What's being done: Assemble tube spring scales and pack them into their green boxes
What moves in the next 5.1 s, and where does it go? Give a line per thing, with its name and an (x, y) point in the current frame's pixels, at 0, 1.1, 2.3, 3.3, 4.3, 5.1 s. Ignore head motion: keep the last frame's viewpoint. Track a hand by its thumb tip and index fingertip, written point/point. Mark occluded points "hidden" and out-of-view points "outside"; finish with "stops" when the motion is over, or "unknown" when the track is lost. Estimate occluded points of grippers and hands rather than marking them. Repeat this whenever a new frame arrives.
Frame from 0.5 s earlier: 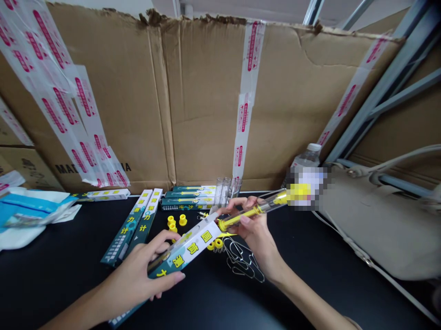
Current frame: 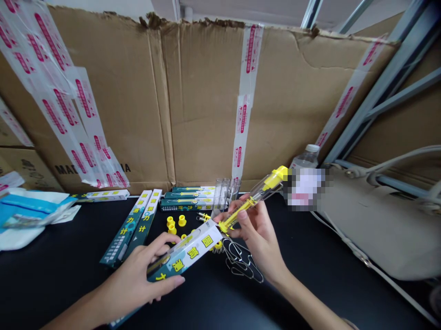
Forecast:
clear tube spring scale with yellow cap: (254, 199) (244, 210) (228, 214) (217, 216) hidden hidden
left hand: (184, 274)/(183, 247) (184, 276)/(183, 247) (183, 275)/(180, 246) (183, 264)/(180, 242) (184, 278)/(184, 250) (185, 270)/(181, 244)
right hand: (240, 208)/(240, 203) (229, 216)/(230, 211) (225, 219)/(226, 208) (213, 232)/(219, 221) (218, 226)/(221, 229) (213, 232)/(209, 229)

